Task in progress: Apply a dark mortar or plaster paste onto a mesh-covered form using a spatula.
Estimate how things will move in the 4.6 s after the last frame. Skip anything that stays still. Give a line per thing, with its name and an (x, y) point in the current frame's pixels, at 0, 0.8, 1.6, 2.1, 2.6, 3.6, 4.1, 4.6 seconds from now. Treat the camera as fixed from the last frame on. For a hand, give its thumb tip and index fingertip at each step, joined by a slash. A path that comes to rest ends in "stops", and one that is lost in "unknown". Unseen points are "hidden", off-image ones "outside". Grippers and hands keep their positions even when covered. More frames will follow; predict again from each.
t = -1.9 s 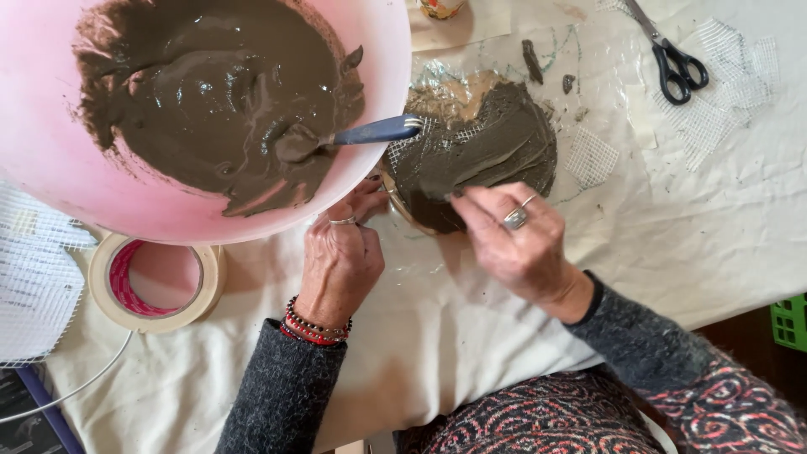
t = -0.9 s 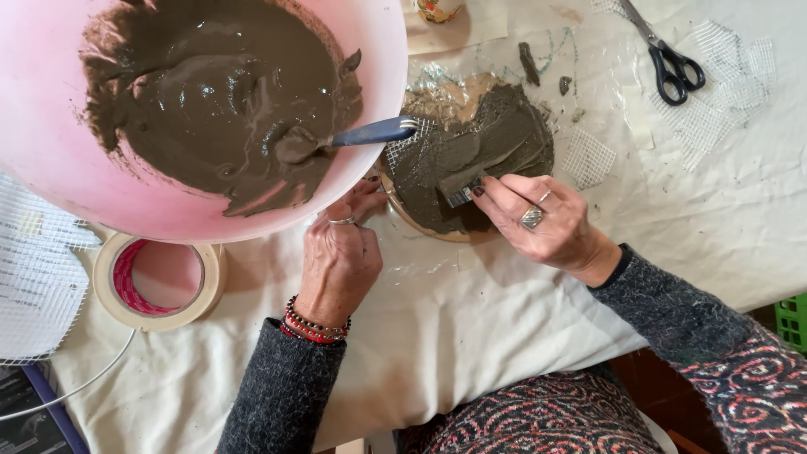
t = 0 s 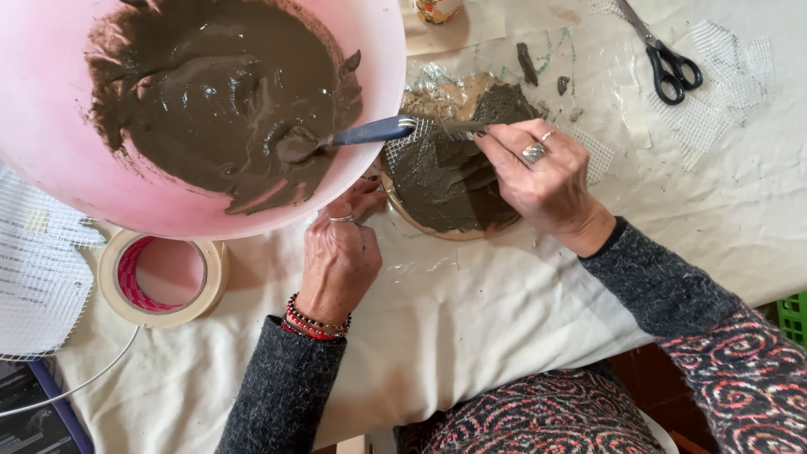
small flat dark card spatula: (464, 127) (419, 142) (493, 217) (509, 127) (482, 190) (542, 114) (511, 196) (524, 148)
right hand: (498, 151)/(483, 138) (455, 153)/(439, 138) (527, 238)/(512, 230) (530, 146)/(520, 138) (508, 204)/(507, 195) (565, 130)/(561, 123) (521, 223)/(516, 209) (545, 167)/(547, 159)

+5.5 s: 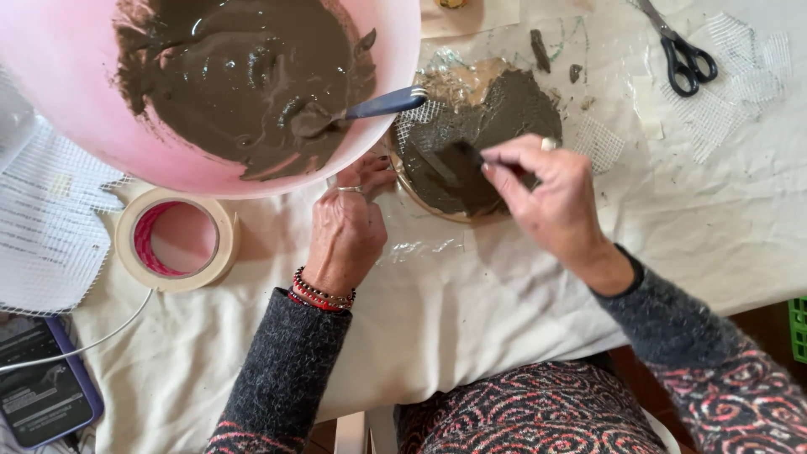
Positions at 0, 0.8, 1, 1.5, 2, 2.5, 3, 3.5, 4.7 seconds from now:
small flat dark card spatula: (464, 159) (409, 128) (411, 127) (423, 130) (422, 105) (420, 124) (444, 107) (420, 148) (433, 147)
left hand: (361, 206)/(371, 160) (358, 202)/(372, 178) (359, 201)/(370, 178) (358, 199)/(367, 173) (358, 196)/(368, 176) (360, 194)/(367, 178) (357, 195)/(367, 175) (359, 196)/(371, 170) (360, 191)/(367, 175)
right hand: (489, 167)/(485, 155) (452, 117)/(429, 123) (459, 120)/(433, 123) (474, 120)/(448, 122) (443, 98)/(446, 96) (466, 112)/(443, 111) (471, 105)/(464, 95) (442, 132)/(439, 122) (453, 133)/(450, 123)

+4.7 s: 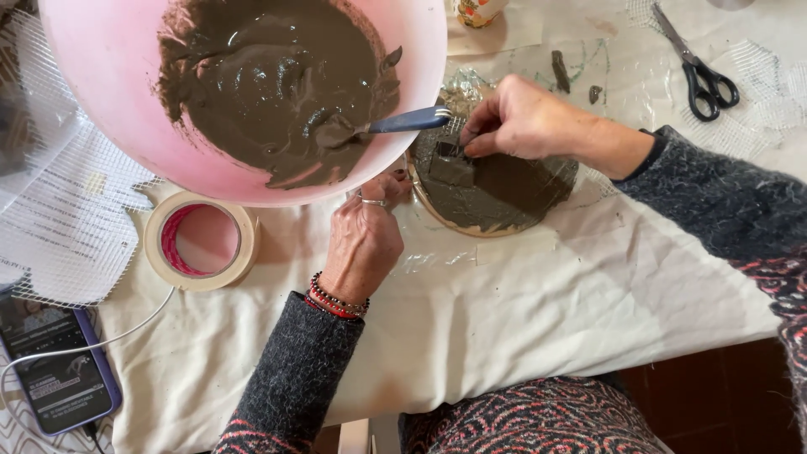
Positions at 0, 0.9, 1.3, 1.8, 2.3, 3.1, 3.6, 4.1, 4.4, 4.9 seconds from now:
small flat dark card spatula: (451, 164) (466, 111) (473, 95) (471, 88) (441, 109) (440, 113) (422, 145) (434, 187) (455, 207) (492, 222)
left hand: (379, 205)/(387, 190) (378, 203)/(384, 191) (376, 209)/(388, 186) (376, 211)/(387, 191) (378, 205)/(389, 187) (387, 216)/(388, 175) (400, 204)/(384, 169) (392, 203)/(385, 168) (403, 209)/(383, 178) (411, 215)/(383, 188)
right hand: (471, 151)/(468, 141) (483, 98)/(481, 94) (497, 89)/(494, 75) (494, 81)/(489, 72) (459, 107)/(456, 97) (462, 111)/(460, 106) (460, 147)/(437, 134) (473, 186)/(456, 180) (497, 210)/(472, 203) (529, 226)/(510, 225)

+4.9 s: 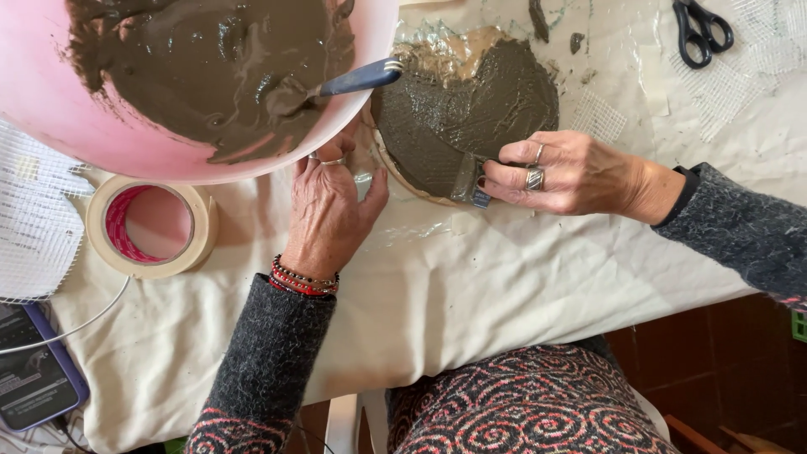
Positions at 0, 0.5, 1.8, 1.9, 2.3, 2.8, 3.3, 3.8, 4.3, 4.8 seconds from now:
small flat dark card spatula: (470, 180) (526, 176) (441, 96) (445, 99) (426, 70) (459, 109) (523, 105) (496, 124) (576, 78) (519, 162)
left hand: (383, 175)/(349, 146) (378, 177)/(350, 151) (371, 173)/(353, 154) (371, 171)/(353, 144) (372, 173)/(353, 155) (372, 171)/(343, 123) (375, 171)/(349, 140) (377, 170)/(359, 136) stops
right hand: (510, 183)/(489, 183) (561, 172)/(543, 175) (476, 102)/(467, 102) (479, 103)/(477, 102) (455, 71)/(464, 72) (495, 120)/(488, 116) (555, 105)/(549, 105) (515, 115)/(512, 104) (599, 70)/(598, 58) (537, 158)/(532, 148)

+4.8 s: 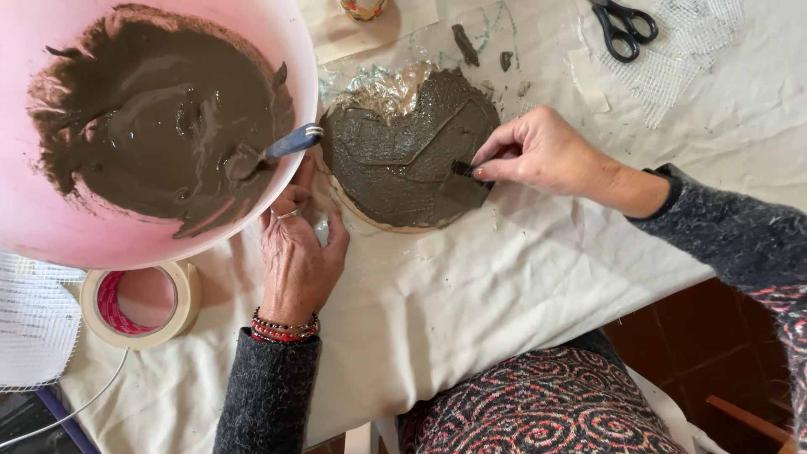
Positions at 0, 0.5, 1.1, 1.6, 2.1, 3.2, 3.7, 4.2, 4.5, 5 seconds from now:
small flat dark card spatula: (467, 184) (494, 90) (485, 156) (439, 165) (452, 79) (483, 60) (464, 137) (503, 61) (459, 95) (419, 162)
right hand: (481, 177)/(476, 168) (510, 81)/(506, 69) (502, 146)/(495, 135) (456, 146)/(449, 134) (465, 67)/(461, 55) (496, 48)/(494, 35) (479, 128)/(473, 117) (525, 56)/(523, 39) (487, 87)/(484, 87) (431, 186)/(422, 174)

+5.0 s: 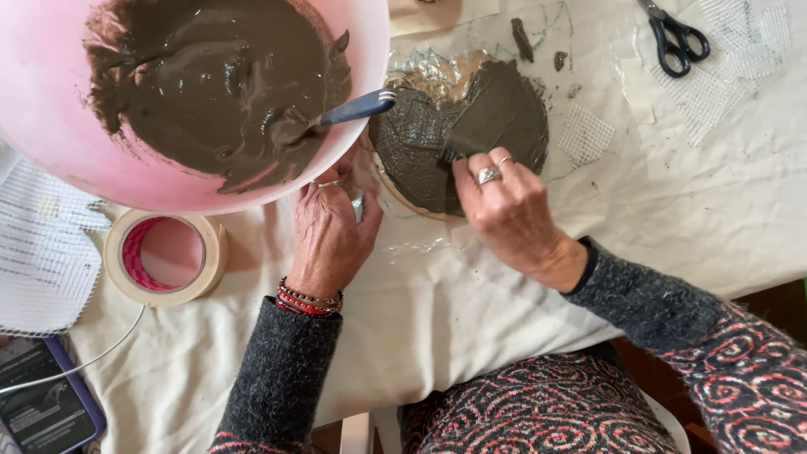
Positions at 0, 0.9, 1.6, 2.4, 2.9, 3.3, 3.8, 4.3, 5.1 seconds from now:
small flat dark card spatula: (464, 146) (493, 138) (532, 95) (523, 118) (492, 205) (515, 77) (474, 154) (508, 72) (521, 77)
left hand: (371, 195)/(343, 154) (373, 199)/(353, 167) (373, 195)/(354, 155) (370, 198)/(354, 166) (368, 195)/(350, 168) (374, 199)/(352, 147) (368, 195)/(342, 161) (370, 196)/(347, 165) (371, 194)/(349, 162)
right hand: (472, 173)/(465, 160) (504, 155)/(501, 144) (555, 89)/(553, 85) (546, 129)/(544, 123) (498, 233)/(495, 217) (548, 76)/(541, 77) (484, 181)/(480, 169) (534, 85)/(521, 79) (539, 91)/(538, 88)

